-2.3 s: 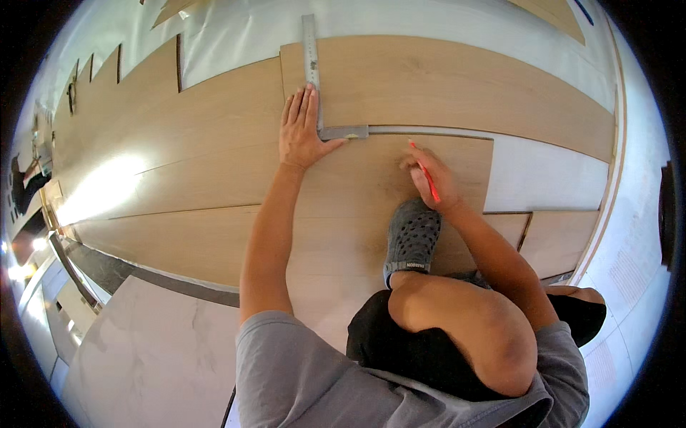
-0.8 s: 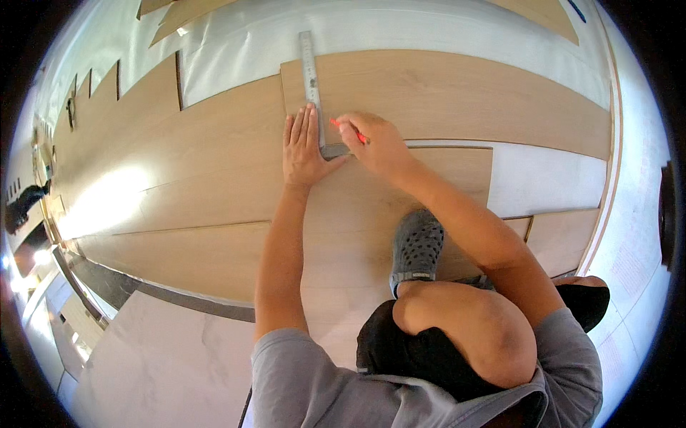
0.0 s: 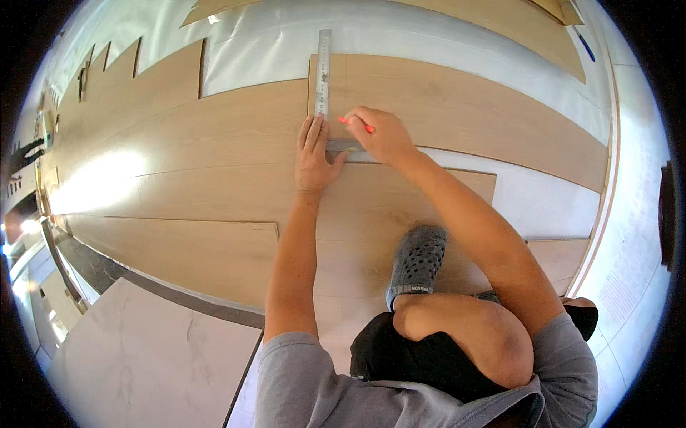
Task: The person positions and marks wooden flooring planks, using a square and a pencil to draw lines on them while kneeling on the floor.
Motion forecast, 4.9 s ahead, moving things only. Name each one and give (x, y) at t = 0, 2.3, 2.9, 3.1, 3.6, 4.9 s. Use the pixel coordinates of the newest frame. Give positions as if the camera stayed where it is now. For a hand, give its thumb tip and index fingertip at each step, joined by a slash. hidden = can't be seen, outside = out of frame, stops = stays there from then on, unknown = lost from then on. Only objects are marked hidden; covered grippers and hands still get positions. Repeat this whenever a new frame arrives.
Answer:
left hand: (342, 152)/(325, 123) outside/(539, 423) outside/(547, 422) outside outside unknown
right hand: (354, 122)/(352, 121) outside outside outside outside outside

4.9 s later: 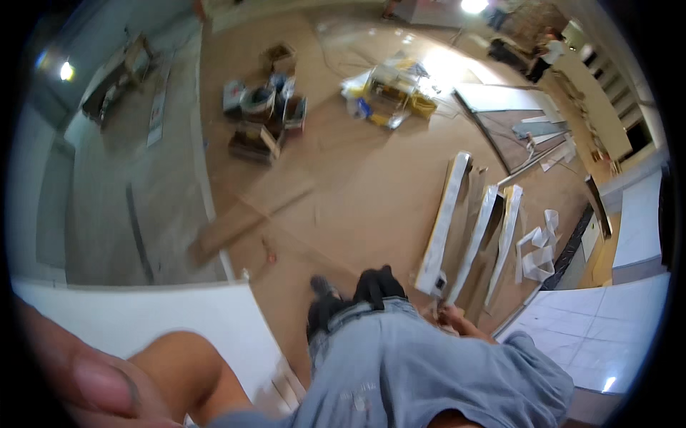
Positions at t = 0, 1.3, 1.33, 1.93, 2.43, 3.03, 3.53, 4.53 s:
red pencil: hidden hidden hidden hidden (337, 190) (335, 182) (348, 186) (327, 179)
long thin wooden strip: (313, 251) (313, 251) (313, 251) (313, 251) (316, 250) (327, 308) (320, 309) (324, 271)
stack of wooden flooring planks: (253, 215) (253, 215) (253, 215) (253, 215) (253, 215) (280, 205) (276, 204) (264, 201)
left hand: (108, 352)/(105, 274) (303, 234)/(300, 239) (302, 241)/(300, 246) (321, 249)/(321, 253) (310, 246)/(309, 248) (351, 299)/(350, 302) (334, 300)/(333, 303) (351, 284)/(350, 287)
right hand: (445, 314)/(444, 316) (394, 157)/(394, 161) (395, 160)/(397, 165) (354, 186)/(355, 189) (326, 185)/(328, 186) (326, 191)/(336, 186) (333, 185)/(339, 181) (312, 176)/(319, 176)

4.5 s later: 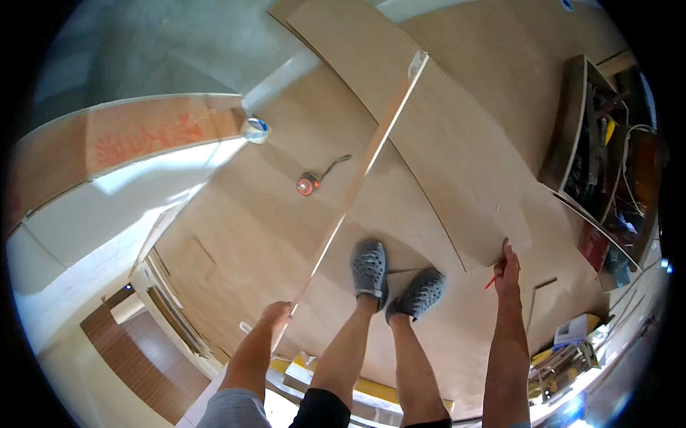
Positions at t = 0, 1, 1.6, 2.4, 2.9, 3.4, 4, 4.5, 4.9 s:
red pencil: (493, 280) (553, 287) (566, 298) (590, 299) (403, 417) outside (505, 150) hidden hidden
long thin wooden strip: (330, 238) (291, 300) (302, 296) (255, 296) stops
stack of wooden flooring planks: (434, 134) (439, 69) (457, 84) (479, 75) (317, 160) (255, 226) (152, 289) (209, 175) outside
left hand: (290, 317)/(289, 310) (322, 295)/(325, 289) (280, 305)/(282, 304) (370, 292)/(354, 267) (355, 347)/(374, 321) (234, 368)/(257, 343) outside/(179, 395) unknown
right hand: (509, 241)/(507, 253) (564, 240)/(555, 240) (586, 238)/(576, 246) (613, 233)/(599, 233) (430, 368)/(430, 372) outside (445, 162)/(453, 173) (328, 193)/(355, 183) (354, 322)/(320, 338)

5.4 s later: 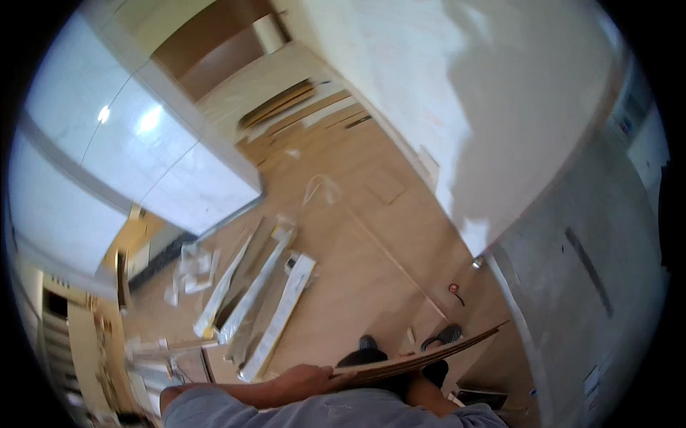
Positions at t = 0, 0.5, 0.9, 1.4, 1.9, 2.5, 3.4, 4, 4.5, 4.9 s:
red pencil: hidden hidden hidden hidden hidden hidden hidden (311, 82) (339, 113) (364, 138)
stack of wooden flooring planks: (407, 362) (370, 318) (367, 286) (373, 271) (364, 244) (341, 197) (308, 74) (293, 127) (310, 145) (343, 166)
left hand: (327, 386)/(355, 374) (300, 372)/(297, 368) (311, 360)/(306, 357) (297, 318)/(294, 315) (248, 236)/(248, 232) (234, 181)/(233, 178) (261, 100)/(261, 101) (268, 91)/(273, 97) (294, 111)/(297, 115) (326, 130)/(327, 134)
right hand: (415, 337)/(400, 342) (342, 297)/(343, 310) (337, 287)/(339, 301) (353, 236)/(342, 246) (366, 213)/(353, 214) (328, 175)/(323, 177) (275, 24)/(281, 27) (298, 83)/(307, 89) (328, 112)/(333, 120) (355, 138)/(360, 144)

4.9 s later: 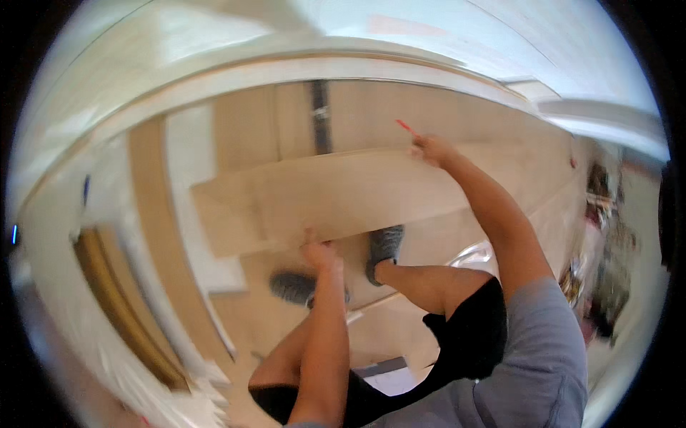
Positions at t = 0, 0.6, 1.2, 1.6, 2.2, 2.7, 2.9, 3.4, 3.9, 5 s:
red pencil: (406, 128) (420, 92) (487, 118) (438, 130) (488, 204) hidden hidden hidden (229, 151) (194, 225)
stack of wooden flooring planks: (348, 195) (356, 158) (287, 168) stops
light oak flooring plank: hidden (382, 146) (445, 152) (410, 159) (410, 168) (319, 205) (288, 234) (228, 254) (198, 245) (197, 264)
left hand: (306, 228)/(311, 225) (329, 183)/(335, 182) (386, 185)/(384, 179) (322, 157)/(306, 143) (273, 156)/(258, 157) (189, 239)/(196, 241) (188, 294)/(198, 293) (235, 350)/(237, 343) (228, 349)/(230, 343) (243, 335)/(239, 339)
right hand: (400, 153)/(409, 147) (406, 116)/(414, 122) (456, 138)/(460, 133) (416, 139)/(430, 131) (460, 185)/(467, 186) (432, 193)/(425, 191) (410, 184)/(402, 183) (254, 168)/(254, 168) (206, 175)/(210, 177) (198, 230)/(195, 224)

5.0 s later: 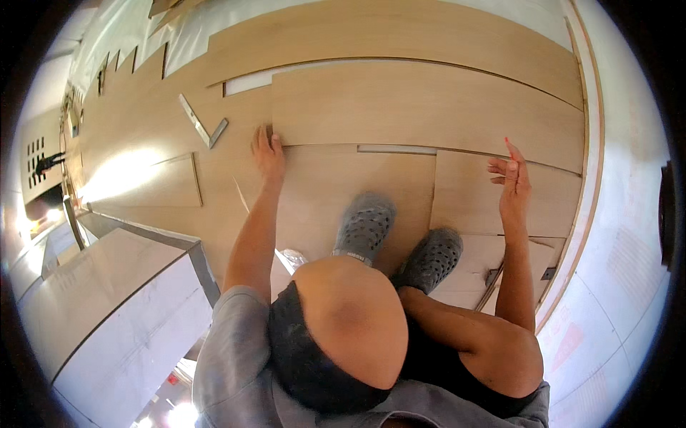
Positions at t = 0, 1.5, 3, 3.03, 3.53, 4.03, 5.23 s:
metal try square: (199, 127) (199, 127) (199, 127) (199, 127) (195, 129) (233, 128) (349, 111)
red pencil: (511, 152) (382, 150) (388, 149) (389, 149) (419, 174) (426, 183) (400, 182)
light oak flooring plank: (429, 107) (415, 104) stops
left hand: (272, 135)/(261, 126) (291, 145)/(276, 132) (291, 147)/(275, 134) (291, 148)/(275, 134) (227, 146)/(216, 135) (269, 158)/(267, 144) (366, 158)/(351, 123)
right hand: (510, 160)/(505, 146) (380, 146)/(377, 150) (374, 144)/(377, 146) (373, 144)/(376, 147) (401, 166)/(403, 167) (410, 175)/(413, 173) (391, 178)/(389, 165)

